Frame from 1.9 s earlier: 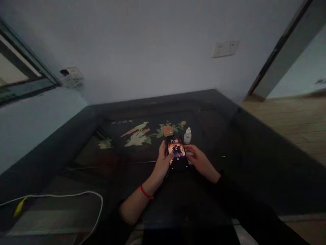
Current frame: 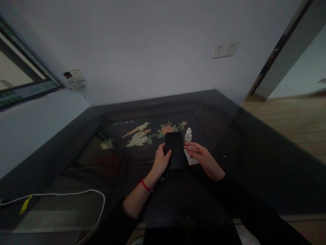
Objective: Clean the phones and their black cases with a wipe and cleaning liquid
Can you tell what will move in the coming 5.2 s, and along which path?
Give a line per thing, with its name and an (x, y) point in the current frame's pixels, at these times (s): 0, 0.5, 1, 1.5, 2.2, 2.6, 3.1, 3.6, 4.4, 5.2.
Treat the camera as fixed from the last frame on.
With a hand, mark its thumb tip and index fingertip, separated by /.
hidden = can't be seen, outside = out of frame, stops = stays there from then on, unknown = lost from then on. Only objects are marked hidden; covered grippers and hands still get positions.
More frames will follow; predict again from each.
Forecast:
smartphone: (175, 150) (175, 156) (177, 158) (177, 158) (176, 157) (177, 161) (177, 166) (176, 167) (182, 165) (180, 165)
left hand: (170, 149)/(168, 143) (172, 148)/(170, 142) (173, 152)/(174, 144) (172, 151)/(174, 150) (172, 150)/(173, 151) (174, 154)/(177, 153) (176, 157)/(177, 158) (176, 157)/(178, 156) (189, 176)/(188, 151) (185, 174)/(187, 156)
right hand: (187, 152)/(184, 145) (191, 151)/(185, 144) (192, 159)/(183, 150) (192, 160)/(182, 152) (189, 161)/(181, 152) (193, 165)/(182, 157) (193, 174)/(181, 162) (191, 173)/(180, 161) (188, 172)/(180, 162) (184, 172)/(178, 161)

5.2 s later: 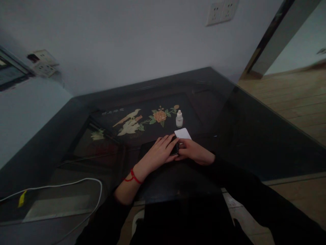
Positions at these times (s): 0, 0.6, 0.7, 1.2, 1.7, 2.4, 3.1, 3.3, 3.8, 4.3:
smartphone: (172, 148) (173, 154) (174, 155) (174, 156) (173, 155) (173, 155) (174, 154) (173, 153) (168, 152) (167, 154)
left hand: (177, 157)/(179, 140) (179, 167)/(184, 141) (179, 168)/(185, 142) (179, 165)/(183, 146) (177, 163)/(182, 145) (178, 165)/(181, 143) (178, 164)/(180, 145) (180, 167)/(181, 140) (165, 164)/(167, 140) (160, 162)/(166, 142)
right hand: (176, 154)/(170, 145) (180, 148)/(174, 148) (181, 150)/(174, 149) (180, 148)/(174, 147) (180, 147)/(173, 147) (180, 150)/(173, 149) (179, 148)/(174, 148) (179, 148)/(175, 147) (181, 149)/(175, 150) (182, 153)/(171, 147)

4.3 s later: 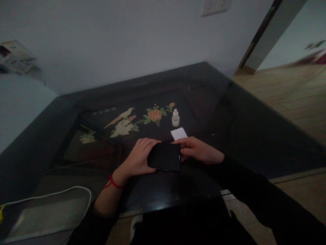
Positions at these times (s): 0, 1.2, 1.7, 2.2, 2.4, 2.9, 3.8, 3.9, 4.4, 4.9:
smartphone: (163, 157) (168, 155) (151, 144) (127, 145) (130, 150) (136, 148) (143, 145) (144, 145) (139, 139) (139, 139)
black phone case: (167, 170) (177, 156) (168, 154) (167, 152) (168, 153) (160, 146) (164, 148) stops
small clear bottle: (176, 120) (176, 120) (176, 120) (176, 120) (176, 120) (176, 120) (176, 120) (176, 120) (175, 121) (166, 114)
white dropper cap: (175, 112) (175, 112) (175, 112) (175, 112) (175, 112) (175, 112) (175, 112) (175, 112) (175, 112) (167, 106)
left hand: (156, 165)/(161, 143) (176, 169)/(172, 141) (159, 152)/(153, 129) (105, 126)/(114, 119) (122, 126)/(129, 123) unknown
right hand: (178, 155)/(167, 149) (176, 149)/(167, 138) (178, 142)/(171, 138) (181, 135)/(174, 130) (173, 130)/(165, 127) (151, 127)/(152, 122) (151, 129)/(151, 123) (155, 124)/(152, 123) (173, 120)/(174, 113) (164, 114)/(166, 112)

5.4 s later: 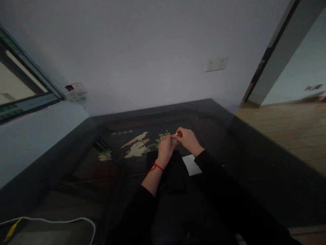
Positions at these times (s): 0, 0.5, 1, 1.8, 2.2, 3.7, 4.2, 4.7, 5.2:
white dropper cap: (176, 135) (178, 136) (178, 134) (188, 130) (194, 155) (171, 134) stops
right hand: (173, 136)/(176, 136) (177, 139)/(175, 136) (178, 136)/(175, 131) (188, 128)/(189, 128) (192, 152)/(193, 153) (170, 136)/(171, 132) (168, 135)/(173, 133) (177, 136)/(181, 137) (187, 159)/(186, 153)

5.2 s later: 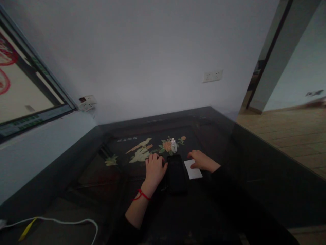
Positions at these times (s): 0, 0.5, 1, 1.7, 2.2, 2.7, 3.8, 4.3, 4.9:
black phone case: (176, 174) (174, 167) (176, 172) (178, 172) (183, 179) (183, 181) (181, 173) (179, 170) (178, 170)
white wipe: (193, 169) (196, 152) (192, 144) (194, 147) (185, 152) (184, 154) (175, 174) (173, 178) (171, 190)
left hand: (167, 163)/(165, 162) (168, 161)/(168, 162) (170, 164)/(180, 166) (172, 168)/(186, 169) (178, 173)/(190, 175) (175, 169)/(192, 175) (171, 165)/(185, 169) (169, 165)/(184, 168) (168, 164)/(185, 166)
right hand: (188, 163)/(187, 157) (195, 151)/(195, 150) (193, 145)/(194, 144) (192, 147)/(189, 142) (187, 155)/(183, 154) (186, 158)/(182, 156) (179, 176)/(172, 174) (179, 179)/(171, 177) (177, 191)/(169, 189)

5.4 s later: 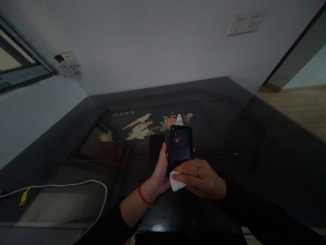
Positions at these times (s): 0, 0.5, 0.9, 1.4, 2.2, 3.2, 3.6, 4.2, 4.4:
black phone case: (180, 151) (178, 149) (181, 155) (173, 147) (181, 155) (179, 152) (188, 161) (183, 157) (186, 159)
white wipe: (177, 181) (178, 179) (184, 150) (184, 170) (191, 143) (188, 158) (197, 138) (195, 141) (199, 136)
left hand: (168, 144)/(190, 148) (165, 143)/(188, 146) (168, 145)/(182, 142) (162, 142)/(182, 141) (172, 146)/(180, 142) (172, 145)/(179, 141) (181, 151)/(192, 154) (177, 148)/(187, 148) (178, 150)/(191, 153)
right hand: (183, 178)/(173, 176) (184, 176)/(175, 173) (190, 154)/(181, 151) (183, 170)/(179, 172) (198, 145)/(188, 144) (191, 157)/(186, 160) (202, 139)/(193, 137) (200, 143)/(191, 142) (203, 138)/(195, 137)

